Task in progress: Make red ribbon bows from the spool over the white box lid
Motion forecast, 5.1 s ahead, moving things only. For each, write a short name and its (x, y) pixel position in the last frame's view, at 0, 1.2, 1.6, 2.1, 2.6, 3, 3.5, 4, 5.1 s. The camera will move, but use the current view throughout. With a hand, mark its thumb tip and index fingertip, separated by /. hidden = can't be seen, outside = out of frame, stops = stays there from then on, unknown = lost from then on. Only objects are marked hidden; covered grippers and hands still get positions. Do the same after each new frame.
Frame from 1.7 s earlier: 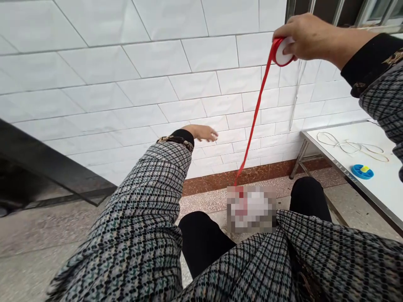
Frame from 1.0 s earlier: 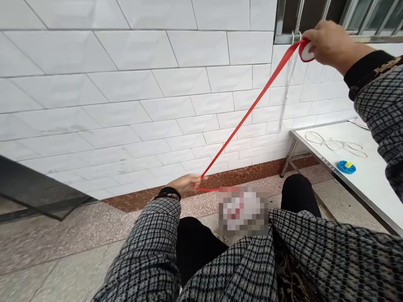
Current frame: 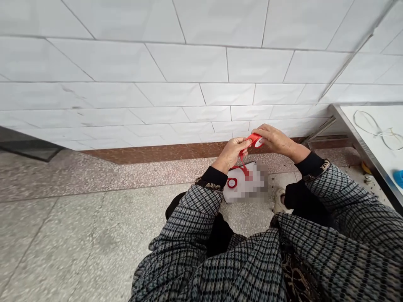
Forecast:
red ribbon spool with white core: (256, 140) (258, 157) (258, 157) (258, 153) (259, 148) (259, 144) (257, 143) (256, 142) (254, 152)
left hand: (256, 139)/(248, 146) (251, 143)/(243, 150) (250, 145)/(241, 153) (249, 144)/(244, 150) (252, 146)/(248, 154) (254, 142)/(250, 152) (255, 143)/(250, 143) (254, 142)/(253, 145) (256, 153)/(251, 152)
right hand: (260, 140)/(249, 137) (259, 161)/(259, 157) (257, 159)/(256, 155) (259, 158)/(257, 151) (258, 152)/(256, 146) (258, 145)/(255, 140) (258, 145)/(255, 140) (256, 143)/(254, 140) (253, 154)/(246, 142)

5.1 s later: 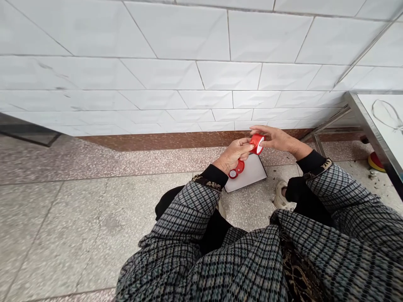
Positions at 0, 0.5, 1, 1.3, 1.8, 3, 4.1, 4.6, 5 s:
red ribbon spool with white core: (257, 144) (262, 137) (260, 134) (260, 133) (258, 135) (260, 139) (258, 131) (256, 134) (254, 145)
left hand: (259, 146)/(253, 145) (256, 142)/(247, 145) (257, 141)/(249, 146) (251, 134)/(244, 143) (255, 137)/(247, 145) (255, 140)/(249, 145) (255, 138)/(250, 145) (257, 141)/(253, 136) (255, 150)/(251, 146)
right hand: (256, 147)/(248, 133) (263, 139)/(261, 133) (260, 138)/(259, 130) (259, 137)/(257, 129) (256, 137)/(256, 131) (263, 142)/(258, 136) (255, 135)/(257, 133) (252, 139)/(253, 136) (257, 148)/(248, 136)

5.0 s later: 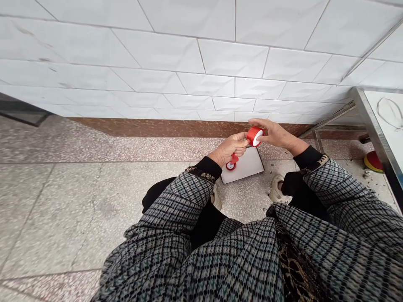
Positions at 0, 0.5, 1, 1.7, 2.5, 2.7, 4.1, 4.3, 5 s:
red ribbon spool with white core: (254, 137) (260, 131) (257, 131) (254, 126) stops
left hand: (254, 142)/(250, 138) (250, 134)/(242, 139) (251, 135)/(245, 140) (255, 129)/(250, 141) (252, 132)/(246, 132) (256, 133)/(252, 127) (254, 137)/(252, 144) (253, 137)/(252, 144) (254, 133)/(252, 129)
right hand: (256, 141)/(248, 128) (261, 134)/(257, 127) unknown

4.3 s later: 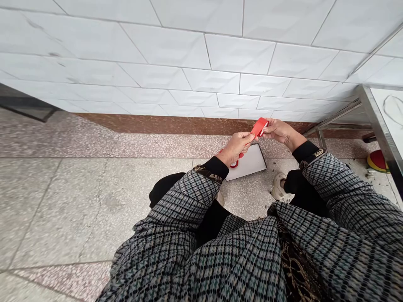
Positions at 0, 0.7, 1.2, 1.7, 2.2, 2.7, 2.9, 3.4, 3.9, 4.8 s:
left hand: (257, 133)/(256, 141) (258, 130)/(256, 126) (258, 126)/(254, 130) (256, 130)/(253, 132) (257, 130)/(251, 137) (256, 129)/(254, 136) (257, 128)/(254, 137) (257, 130)/(252, 136) (259, 130)/(255, 127) (256, 130)/(253, 138)

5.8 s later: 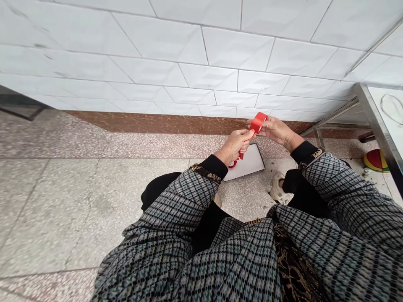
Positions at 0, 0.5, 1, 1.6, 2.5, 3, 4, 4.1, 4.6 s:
red ribbon spool with white core: (259, 122) (257, 125) (255, 137) (258, 126) (258, 125) (258, 125) (255, 130) (255, 135) (259, 133)
left hand: (256, 129)/(252, 137) (259, 130)/(255, 125) (256, 138)/(253, 136) (252, 129)/(251, 137) (256, 130)/(254, 139) (254, 131)/(254, 141) (255, 135)/(252, 134) (254, 139)/(252, 137) (250, 134)/(246, 139)
right hand: (255, 124)/(253, 121) (254, 126)/(253, 124) (256, 136)/(248, 132) (261, 130)/(256, 122) (257, 130)/(256, 122) (257, 129)/(255, 120) (254, 136)/(250, 125) (255, 140)/(248, 130) (261, 138)/(256, 130)

